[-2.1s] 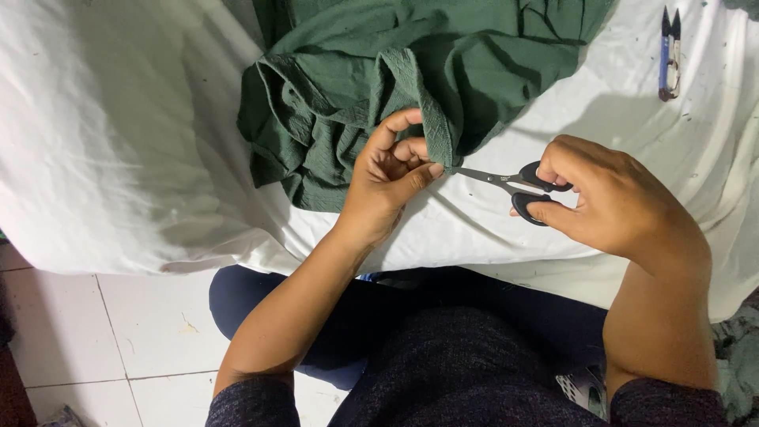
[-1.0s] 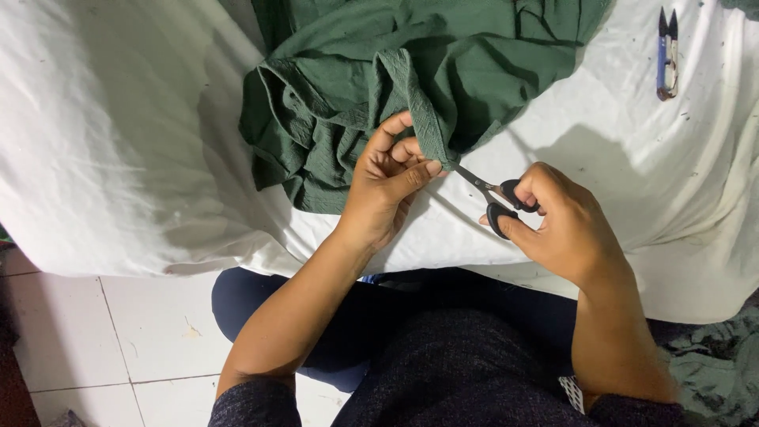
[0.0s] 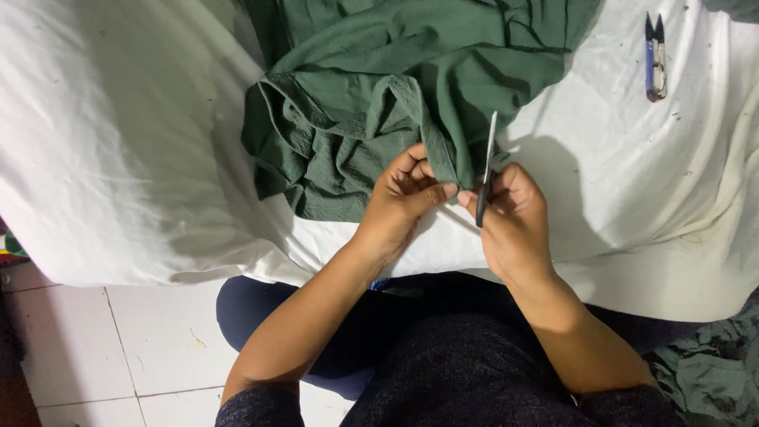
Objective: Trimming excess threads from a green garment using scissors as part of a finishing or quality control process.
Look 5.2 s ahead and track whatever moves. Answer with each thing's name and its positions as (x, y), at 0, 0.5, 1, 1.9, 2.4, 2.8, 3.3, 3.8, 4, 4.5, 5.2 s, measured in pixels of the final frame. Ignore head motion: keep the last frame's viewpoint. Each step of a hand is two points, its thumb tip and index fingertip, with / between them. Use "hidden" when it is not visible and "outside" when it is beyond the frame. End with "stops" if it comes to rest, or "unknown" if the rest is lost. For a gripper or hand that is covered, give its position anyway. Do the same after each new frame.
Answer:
black-handled scissors: (487, 178) (497, 202) (497, 195) (480, 186) (489, 184) (508, 177) (464, 156) (486, 168) (475, 179) (519, 147) (455, 160)
green garment: (407, 93) (406, 98) (404, 96) (405, 92) (409, 88) (415, 83) (411, 77) stops
left hand: (452, 191)/(440, 149) (424, 169)/(427, 155) (395, 154)/(403, 153) (383, 141)/(371, 151) (379, 143)/(378, 131) (375, 144)/(371, 129) (424, 169)/(406, 158) (375, 133)/(362, 115) (375, 137)/(366, 115) (356, 133)/(336, 109) (382, 148)/(319, 99)
right hand: (459, 192)/(488, 195) (475, 216)/(510, 214) (477, 210)/(508, 212) (458, 202)/(496, 201) (471, 200)/(505, 200) (484, 193)/(518, 198) (440, 174)/(476, 173) (465, 178)/(499, 183) (455, 189)/(490, 193) (501, 161)/(530, 173) (446, 187)/(475, 168)

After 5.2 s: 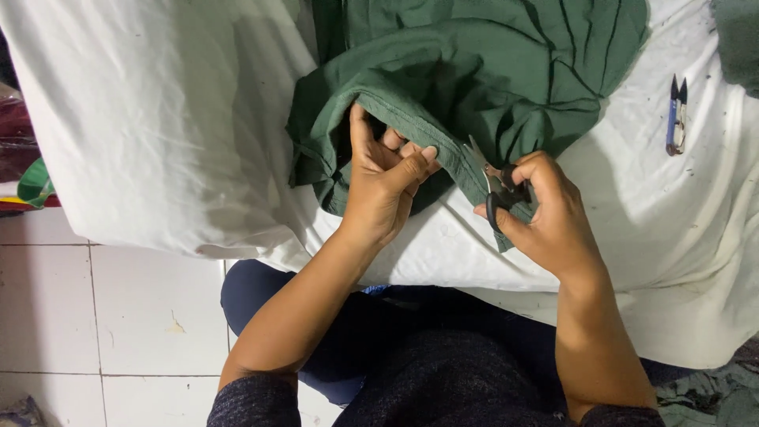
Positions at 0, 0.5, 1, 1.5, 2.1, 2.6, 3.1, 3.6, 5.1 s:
left hand: (424, 155)/(368, 100) (430, 163)/(359, 102) (432, 164)/(365, 98) (431, 167)/(363, 100) (431, 168)/(367, 101) (432, 168)/(366, 101) (433, 168)/(366, 102) (435, 162)/(364, 97) (441, 168)/(374, 105)

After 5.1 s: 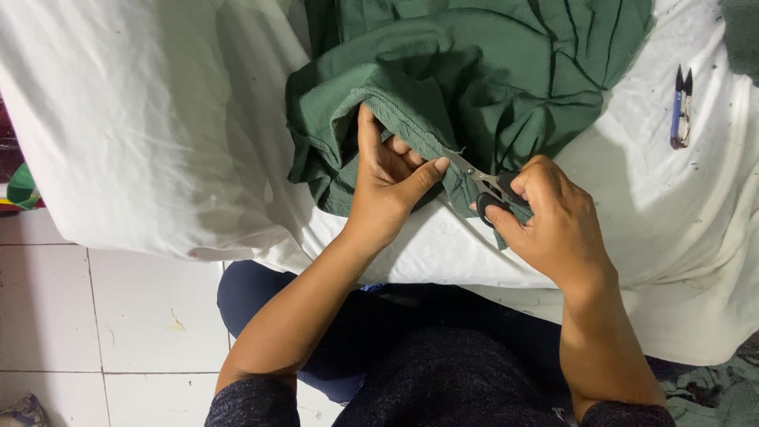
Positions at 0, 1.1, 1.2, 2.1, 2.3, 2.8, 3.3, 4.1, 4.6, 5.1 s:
black-handled scissors: (479, 178) (480, 180) (479, 179) (480, 179) (482, 180) (504, 169) (479, 171) (476, 179) (482, 178) (484, 170)
left hand: (439, 166)/(370, 101) (435, 163)/(385, 100) (442, 165)/(395, 99) (442, 171)/(410, 120) (445, 173)/(414, 120) (441, 169)/(407, 116) (422, 158)/(403, 114) (429, 163)/(411, 119) (431, 160)/(414, 119) (432, 155)/(417, 140)
right hand: (489, 204)/(518, 196) (488, 206)/(521, 195) (488, 207)/(521, 195) (489, 206)/(522, 196) (492, 202)/(521, 198) (481, 196)/(523, 191) (461, 195)/(501, 188) (477, 197)/(517, 189) (485, 193)/(519, 190) (462, 189)/(501, 189)

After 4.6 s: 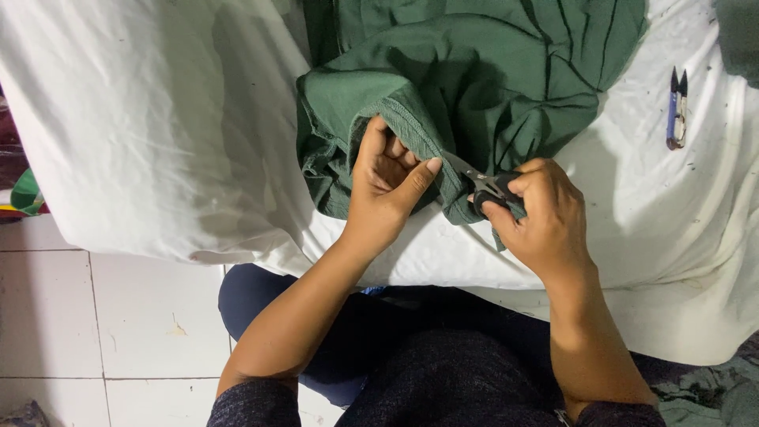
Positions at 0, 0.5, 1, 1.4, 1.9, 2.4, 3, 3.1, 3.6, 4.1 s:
left hand: (429, 163)/(410, 123) (428, 157)/(414, 143) (394, 131)/(368, 100) (411, 149)/(384, 107) (414, 151)/(381, 105) (415, 154)/(385, 119) (416, 152)/(385, 120) (414, 153)/(385, 117) (413, 161)/(386, 116) (418, 162)/(390, 110)
right hand: (482, 195)/(516, 192) (459, 191)/(497, 191) (466, 202)/(500, 200) (469, 198)/(501, 198) (478, 206)/(507, 191) (477, 205)/(503, 188) (472, 201)/(506, 191) (478, 194)/(508, 191) (482, 201)/(515, 183) (483, 198)/(516, 186)

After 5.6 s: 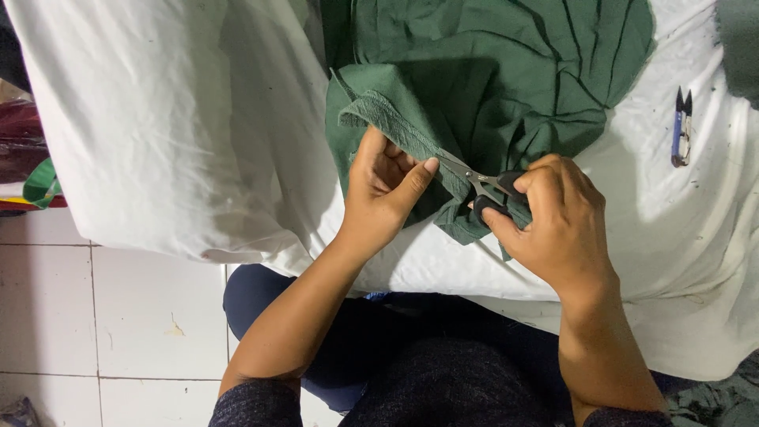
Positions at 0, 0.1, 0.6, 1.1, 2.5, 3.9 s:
black-handled scissors: (478, 180) (484, 174) (475, 187) (475, 186) (495, 175) (474, 185)
right hand: (488, 202)/(522, 192) (492, 196)/(529, 189) (482, 210)/(520, 201) (481, 210)/(517, 199) (497, 198)/(530, 195) (476, 215)/(509, 204)

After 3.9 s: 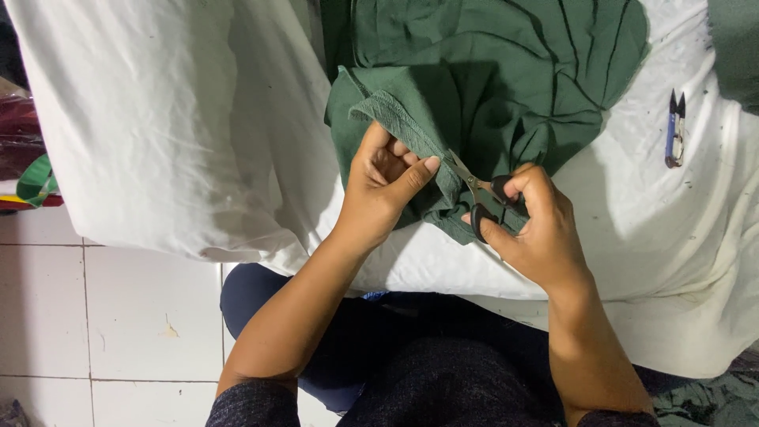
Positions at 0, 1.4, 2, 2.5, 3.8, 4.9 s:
left hand: (427, 164)/(413, 130) (407, 137)/(381, 86) (420, 153)/(383, 89) (426, 158)/(392, 80) (429, 157)/(389, 79) (434, 162)/(397, 83)
right hand: (475, 213)/(508, 202) (461, 201)/(496, 202) (488, 210)/(518, 192) (495, 202)/(524, 173) (499, 204)/(527, 179) (498, 205)/(526, 184)

